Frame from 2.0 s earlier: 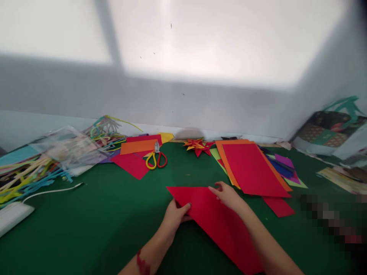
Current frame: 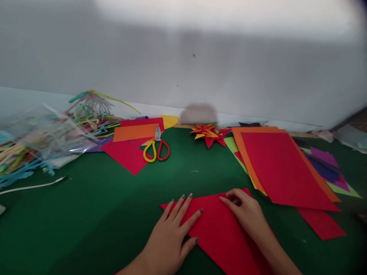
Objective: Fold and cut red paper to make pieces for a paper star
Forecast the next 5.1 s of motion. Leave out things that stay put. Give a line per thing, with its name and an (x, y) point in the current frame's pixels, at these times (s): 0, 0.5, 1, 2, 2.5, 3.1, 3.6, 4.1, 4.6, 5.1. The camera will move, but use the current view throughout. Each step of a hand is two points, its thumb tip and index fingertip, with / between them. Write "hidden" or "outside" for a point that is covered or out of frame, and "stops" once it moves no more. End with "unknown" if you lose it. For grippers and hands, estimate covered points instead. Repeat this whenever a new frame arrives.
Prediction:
folded red paper sheet: (221, 231) (222, 230) (222, 230) (223, 230) (224, 232) (243, 245) (240, 244) (244, 247) (241, 236) (240, 235)
left hand: (196, 238)/(202, 211) (177, 219)/(167, 191) (192, 239)/(196, 208) (195, 251)/(200, 217) (195, 252)/(200, 219) (188, 238)/(192, 211) unknown
right hand: (224, 196)/(226, 201) (224, 196)/(226, 202) (224, 196)/(226, 201) (226, 194)/(229, 202) (224, 199)/(223, 201) (202, 221)/(193, 204) (252, 253)/(235, 222) (254, 243)/(246, 220) (217, 201)/(212, 188) (215, 202)/(211, 189)

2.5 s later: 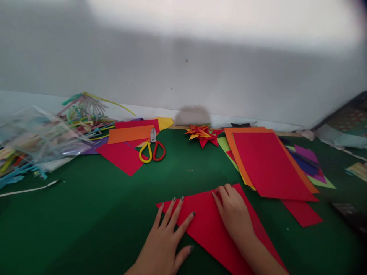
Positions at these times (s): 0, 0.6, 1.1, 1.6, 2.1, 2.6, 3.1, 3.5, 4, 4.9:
folded red paper sheet: (217, 225) (234, 235) (231, 235) (234, 237) (232, 228) (231, 227) (228, 238) (224, 256) (214, 268) (206, 251)
left hand: (190, 245)/(195, 214) (183, 233)/(187, 207) unknown
right hand: (216, 194)/(216, 197) (196, 216)/(188, 201) (241, 242)/(226, 216) (243, 233)/(236, 213) (210, 197)/(205, 185) (209, 198)/(205, 186) (209, 200)/(205, 193) (219, 215)/(216, 219) (216, 229)/(217, 230) (220, 203)/(221, 206)

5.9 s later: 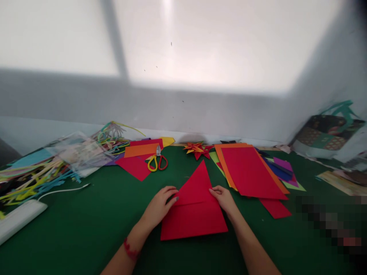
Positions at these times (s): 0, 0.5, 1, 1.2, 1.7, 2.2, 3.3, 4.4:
folded red paper sheet: (195, 208) (198, 199) (194, 200) (193, 198) (192, 199) (192, 191) (191, 190) (190, 188)
left hand: (176, 198)/(181, 193) (175, 208)/(182, 191) (172, 211)/(178, 200) (169, 211)/(176, 199) (163, 205)/(170, 203) (168, 194)/(165, 198) (192, 222)/(195, 201) (190, 215)/(193, 198)
right hand: (210, 189)/(212, 192) (214, 188)/(215, 190) (219, 194)/(213, 187) (222, 213)/(207, 205) (215, 210)/(208, 210) (208, 198)/(214, 207) (208, 198)/(211, 201) (194, 196)/(193, 185)

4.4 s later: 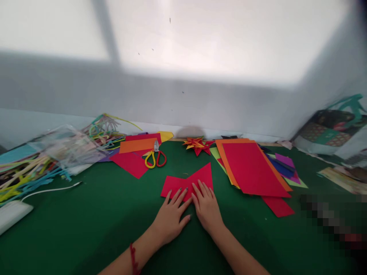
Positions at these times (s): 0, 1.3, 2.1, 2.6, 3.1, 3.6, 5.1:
folded red paper sheet: (191, 186) (191, 185) (191, 187) (192, 187) (191, 188) (192, 188) (193, 172)
scissors with red and yellow handles: (156, 156) (156, 156) (156, 156) (156, 156) (156, 156) (156, 155) (137, 154)
right hand: (195, 195)/(193, 184) (198, 190)/(197, 177) (191, 182)/(191, 170) (193, 184)/(185, 174) (216, 188)/(207, 175) (216, 190)/(206, 177) (205, 176)/(202, 171)

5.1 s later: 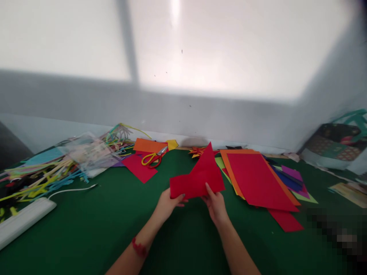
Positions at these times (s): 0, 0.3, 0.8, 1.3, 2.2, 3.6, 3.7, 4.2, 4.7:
folded red paper sheet: (198, 180) (198, 186) (191, 194) (191, 187) (189, 190) (192, 185) (189, 185) (197, 195) (195, 191)
left hand: (184, 192)/(182, 188) (178, 187)/(184, 191) (181, 199)/(184, 189) (180, 188)/(184, 187) (184, 193)/(184, 187) (193, 205)/(197, 205) (187, 199)/(190, 200) (185, 192)/(191, 193) (185, 192)/(189, 192)
right hand: (210, 184)/(207, 179) (208, 189)/(206, 184) (208, 187)/(203, 181) (208, 191)/(205, 188) (222, 185)/(206, 186) (214, 187)/(210, 183) (219, 184)/(208, 178) (213, 189)/(207, 185) (215, 188)/(211, 185)

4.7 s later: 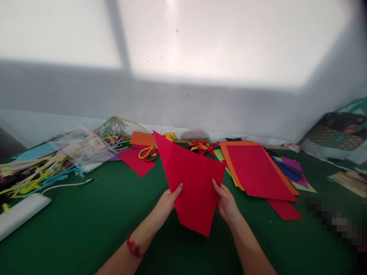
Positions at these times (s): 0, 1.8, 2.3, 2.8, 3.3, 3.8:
folded red paper sheet: (192, 183) (192, 187) (182, 190) (182, 190) (186, 190) (186, 155)
scissors with red and yellow handles: (151, 153) (161, 139) (212, 189) (216, 190) (216, 190) (221, 187)
left hand: (182, 185)/(187, 184) (159, 150)/(159, 152) (206, 199)/(208, 193) (161, 173)/(153, 171) (184, 190)/(184, 189) (184, 163)/(183, 162)
right hand: (214, 180)/(210, 177) (208, 182)/(208, 174) (201, 190)/(196, 183) (208, 182)/(204, 182) (208, 182)/(204, 182) (215, 178)/(208, 189)

